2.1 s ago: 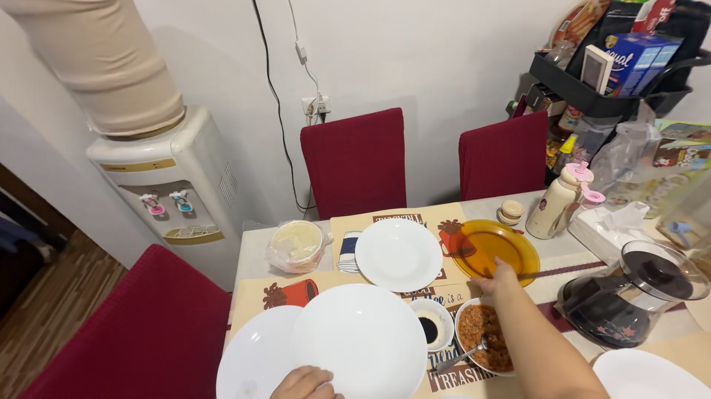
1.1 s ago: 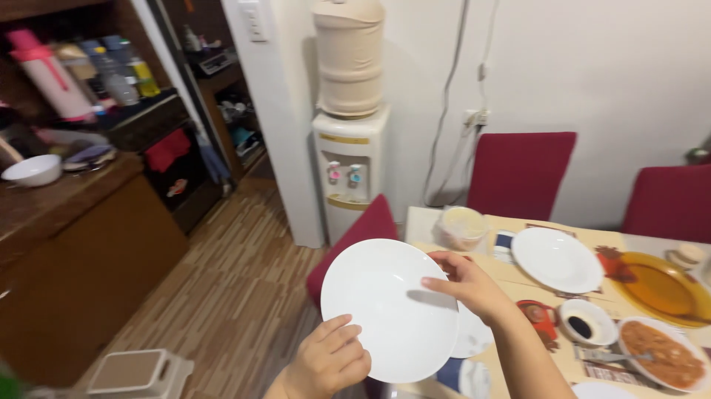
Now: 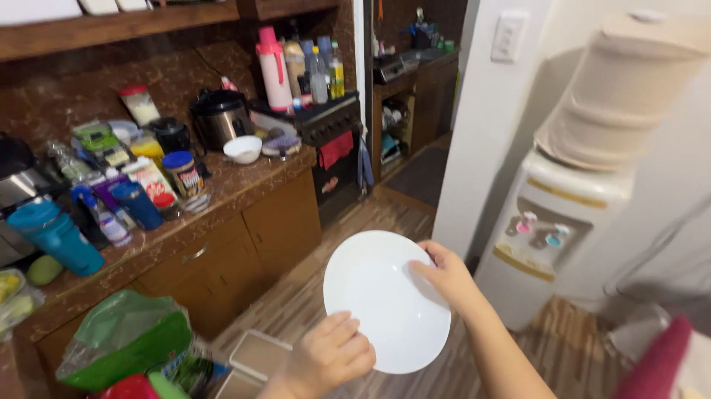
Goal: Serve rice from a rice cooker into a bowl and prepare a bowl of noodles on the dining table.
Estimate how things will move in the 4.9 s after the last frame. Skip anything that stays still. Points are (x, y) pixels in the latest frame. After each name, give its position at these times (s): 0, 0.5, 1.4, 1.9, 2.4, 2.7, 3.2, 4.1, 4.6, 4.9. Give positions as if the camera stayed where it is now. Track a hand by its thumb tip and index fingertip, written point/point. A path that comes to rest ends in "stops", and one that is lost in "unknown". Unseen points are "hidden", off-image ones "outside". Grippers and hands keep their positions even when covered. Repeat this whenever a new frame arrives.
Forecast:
wide shallow white bowl: (387, 301) (330, 172) (266, 125) (250, 139) (253, 150) (252, 147) (237, 122) stops
black rice cooker lid: (218, 102) (218, 102) (218, 102) (218, 102) (218, 102) (218, 102) (223, 105) (215, 100) (233, 83) (233, 84)
left hand: (362, 347)/(363, 347) (321, 224)/(321, 220) (242, 154)/(231, 150) (237, 172)/(235, 174) (245, 183)/(238, 185) (246, 181)/(237, 182) (237, 152)/(231, 155) (215, 138)/(212, 141) (218, 138)/(217, 138) (227, 141)/(226, 145)
right hand: (413, 260)/(410, 248) (366, 184)/(362, 177) (300, 149)/(297, 151) (273, 153)/(275, 152) (276, 162)/(281, 160) (274, 158)/(279, 156) (228, 122)/(213, 115) (221, 106)/(201, 101) (238, 87)/(236, 81) (240, 88)/(239, 83)

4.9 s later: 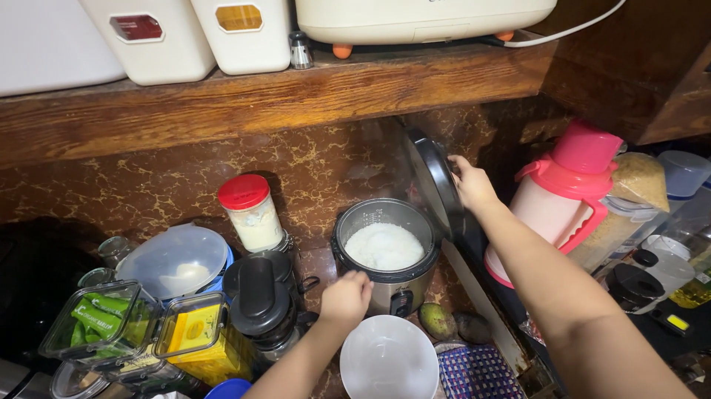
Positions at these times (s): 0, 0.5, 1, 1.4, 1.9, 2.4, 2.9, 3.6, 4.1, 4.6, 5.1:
wide shallow white bowl: (390, 360) (395, 361) (400, 363) (402, 358) stops
black rice cooker lid: (434, 183) (445, 187) (464, 188) (480, 185) stops
translucent utensil container lid: (172, 262) (172, 262) (172, 262) (172, 262) (172, 262) (172, 262) (172, 262) (189, 249) (167, 223) (171, 191) (171, 191)
black power cord: (405, 135) (405, 135) (405, 135) (405, 135) (405, 135) (384, 137) (340, 185) (393, 176) stops
left hand: (371, 283)/(365, 286) (365, 322)/(359, 320) (354, 341)/(355, 329) (355, 352)/(349, 335) (372, 330)/(357, 320) (374, 305)/(364, 301) (389, 316)/(380, 310) (228, 263)/(228, 258) (217, 222)/(217, 224) (204, 273)/(204, 262) (180, 216)/(176, 215)
right hand: (445, 172)/(449, 158) (451, 171)/(456, 163) (482, 181)/(486, 173) (491, 183)/(487, 181) (391, 156)/(409, 138) (390, 132)/(387, 132) (355, 171)/(350, 168) (333, 257)/(328, 236) (260, 279)/(258, 258) (257, 287)/(257, 266) (256, 279)/(260, 260)

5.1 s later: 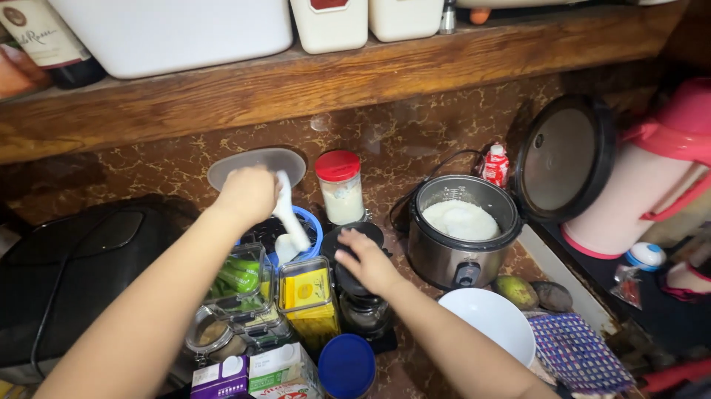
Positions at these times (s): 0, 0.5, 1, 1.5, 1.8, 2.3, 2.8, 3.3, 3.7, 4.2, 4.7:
wide shallow white bowl: (491, 326) (491, 326) (491, 326) (491, 326) (491, 326) (491, 326) (491, 326) (491, 326) (491, 326) (483, 346) (491, 336)
white rice paddle: (289, 213) (433, 193) (470, 199) (455, 223) (457, 230) (454, 234) (446, 247) (444, 249) (447, 249) (448, 236) (447, 227)
left hand: (271, 199)/(265, 199) (426, 189)/(416, 154) (459, 215)/(451, 218) (437, 215)/(435, 216) (442, 227)/(439, 224) (452, 232)/(443, 229) (444, 239)/(439, 238) (453, 238)/(443, 237) (454, 235)/(446, 238) (438, 223)/(432, 226) (436, 219)/(430, 223)
right hand: (340, 259)/(341, 242) (435, 226)/(429, 219) (508, 250)/(518, 240) (491, 262)/(525, 236) (489, 270)/(531, 237) (483, 276)/(512, 244) (484, 276)/(512, 243) (486, 281)/(516, 247) (487, 281)/(516, 247) (499, 334)/(504, 326) (508, 319)/(505, 311)

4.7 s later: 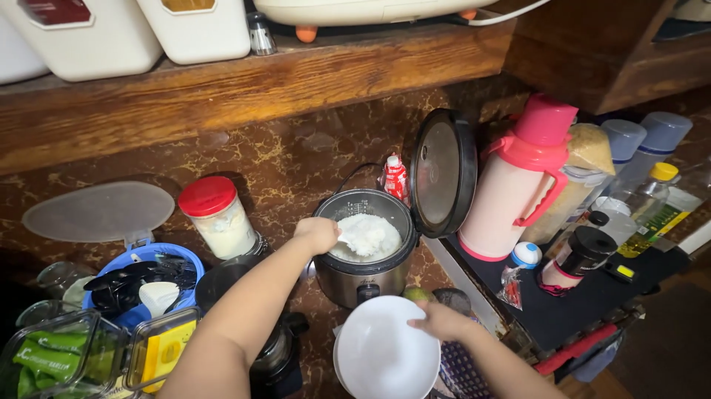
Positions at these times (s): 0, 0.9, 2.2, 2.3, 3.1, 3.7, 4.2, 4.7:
wide shallow white bowl: (389, 348) (368, 264) (370, 260) (371, 260) (370, 263) (404, 301) (418, 312) (418, 307)
white rice paddle: (351, 238) (332, 224) (364, 262) (366, 260) (367, 273) (349, 220) (348, 245) (346, 264)
left hand: (339, 231)/(335, 235) (315, 218)/(312, 224) (350, 266)/(348, 266) (354, 263)/(342, 264) (361, 262)/(350, 260) (334, 215)/(337, 209) (345, 234)/(344, 235) (352, 254)/(348, 253)
right hand: (411, 324)/(411, 314) (406, 257)/(395, 261) (415, 251)/(399, 251) (414, 250)/(398, 249) (416, 251)/(397, 257) (454, 281)/(434, 282) (469, 296)/(449, 295) (468, 293)/(451, 292)

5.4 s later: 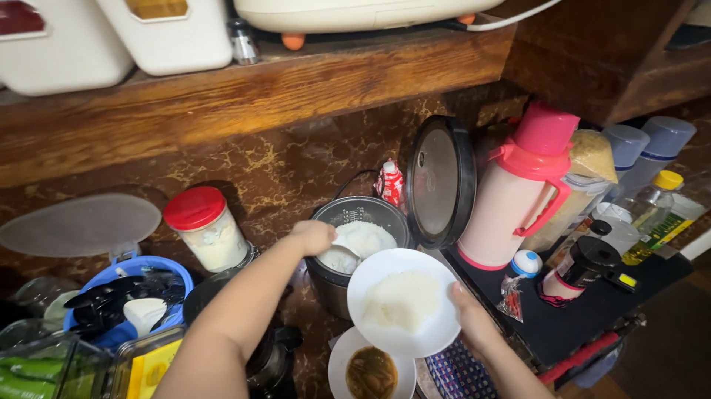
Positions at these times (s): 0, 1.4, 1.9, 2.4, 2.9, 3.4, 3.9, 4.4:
wide shallow white bowl: (404, 303) (378, 265) (409, 317) (417, 323) (415, 325) (394, 299) (359, 259) (359, 261)
white rice paddle: (344, 250) (344, 226) (359, 226) (365, 239) (347, 268) (332, 236) (325, 230) (332, 246)
left hand: (334, 237)/(333, 239) (326, 225)/(317, 231) (340, 224)/(341, 222) (354, 235)/(354, 237) (345, 260)/(342, 259) (320, 232)/(320, 232) (299, 239)/(300, 238) (314, 247)/(318, 243)
right hand: (455, 282)/(435, 285) (428, 255)/(407, 257) (462, 296)/(442, 294) (469, 306)/(449, 302) (467, 306)/(448, 304) (446, 283)/(427, 282) (406, 252)/(389, 253) (407, 253)/(391, 252)

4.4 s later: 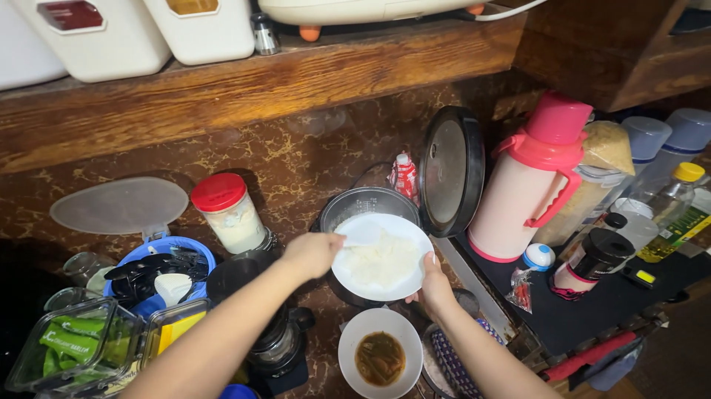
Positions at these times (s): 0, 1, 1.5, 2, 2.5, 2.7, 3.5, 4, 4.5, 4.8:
wide shallow white bowl: (382, 257) (427, 325) (430, 330) (426, 329) (428, 326) (425, 326) (379, 254) (372, 247) stops
white rice paddle: (357, 241) (352, 221) (347, 240) (359, 251) (366, 248) (358, 254) (340, 202) (357, 236) (368, 254) (346, 241)
left hand: (339, 241)/(343, 237) (341, 213)/(342, 210) (338, 243)/(345, 238) (353, 247)/(354, 247) (359, 246)/(360, 249) (353, 243)/(357, 246) (318, 202)/(322, 203) (338, 265)/(343, 240) (338, 286)/(356, 259) (323, 266)/(337, 239)
right hand: (432, 251)/(415, 249) (481, 308)/(459, 306) (485, 314)/(465, 313) (482, 312)/(465, 309) (483, 310)/(466, 309) (480, 306)/(462, 304) (426, 245)/(405, 251) (420, 240)/(397, 246) stops

